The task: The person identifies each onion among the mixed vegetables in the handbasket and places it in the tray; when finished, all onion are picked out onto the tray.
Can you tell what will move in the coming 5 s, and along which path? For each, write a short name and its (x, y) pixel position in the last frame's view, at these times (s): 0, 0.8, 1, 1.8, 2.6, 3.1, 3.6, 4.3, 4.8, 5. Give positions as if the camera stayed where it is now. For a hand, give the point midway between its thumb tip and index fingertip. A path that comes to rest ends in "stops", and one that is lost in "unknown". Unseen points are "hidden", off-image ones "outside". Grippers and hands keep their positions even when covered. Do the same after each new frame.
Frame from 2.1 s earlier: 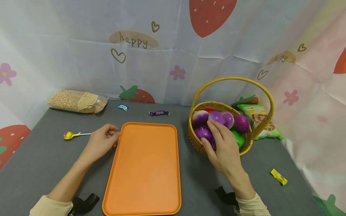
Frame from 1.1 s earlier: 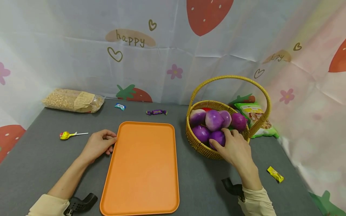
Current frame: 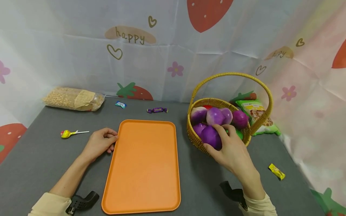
dark purple onion: (212, 137) (148, 170) (140, 176) (127, 182) (127, 182) (113, 188) stops
light purple onion: (215, 116) (215, 116) (215, 116) (215, 116) (215, 116) (215, 116) (213, 118) (211, 120) (183, 138) (173, 150)
right hand: (204, 133) (146, 168) (140, 173) (130, 177) (136, 169) (189, 122) (206, 116) (202, 117) (177, 136) (166, 149)

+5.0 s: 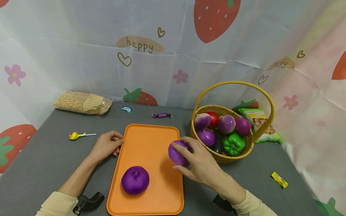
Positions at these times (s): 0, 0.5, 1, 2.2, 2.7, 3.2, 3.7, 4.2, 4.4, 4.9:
light purple onion: (179, 153) (169, 173) (162, 184) (156, 184) stops
right hand: (171, 153) (164, 174) (160, 184) (155, 183) (155, 182) (155, 182) (155, 181) (171, 152) (184, 137) (201, 129)

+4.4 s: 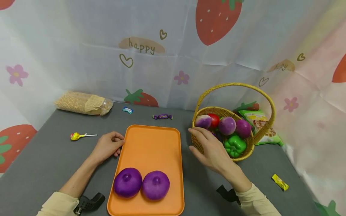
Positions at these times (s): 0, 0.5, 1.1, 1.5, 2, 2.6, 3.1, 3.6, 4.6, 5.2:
glossy purple onion: (214, 134) (214, 134) (205, 138) (205, 138) (206, 139) (207, 139) (210, 135) (197, 133) (155, 152) (150, 158)
right hand: (185, 138) (202, 130) (201, 131) (200, 133) (200, 134) (202, 135) (204, 129) (192, 131) (154, 149) (152, 152)

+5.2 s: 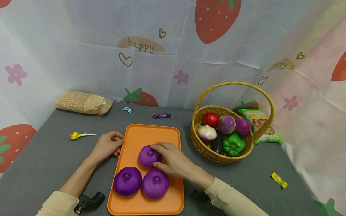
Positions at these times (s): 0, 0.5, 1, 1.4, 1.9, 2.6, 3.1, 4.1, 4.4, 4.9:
white and purple onion: (227, 125) (227, 125) (227, 125) (227, 125) (227, 125) (224, 125) (218, 124) (178, 142) (174, 146) (176, 146)
right hand: (151, 151) (151, 152) (155, 150) (179, 132) (216, 112) (216, 123) (211, 121) (174, 141) (170, 143) (171, 142)

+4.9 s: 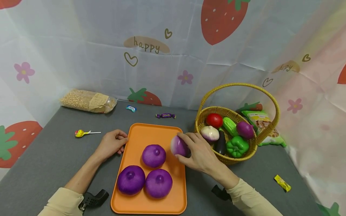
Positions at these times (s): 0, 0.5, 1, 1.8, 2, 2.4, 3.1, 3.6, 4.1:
white and purple onion: (180, 146) (181, 146) (178, 150) (168, 155) (168, 155) (163, 155) (159, 156) stops
right hand: (175, 142) (177, 142) (176, 147) (170, 151) (170, 151) (169, 152) (166, 154) stops

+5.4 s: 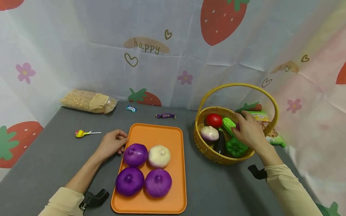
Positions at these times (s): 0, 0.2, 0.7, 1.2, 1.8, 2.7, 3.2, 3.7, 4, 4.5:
small magenta onion: (240, 128) (240, 128) (240, 129) (241, 130) (240, 129) (212, 131) (192, 141) (181, 142) (177, 143) (174, 147)
right hand: (227, 119) (228, 121) (228, 126) (233, 127) (232, 126) (204, 128) (187, 139) (178, 140) (175, 140) (172, 145)

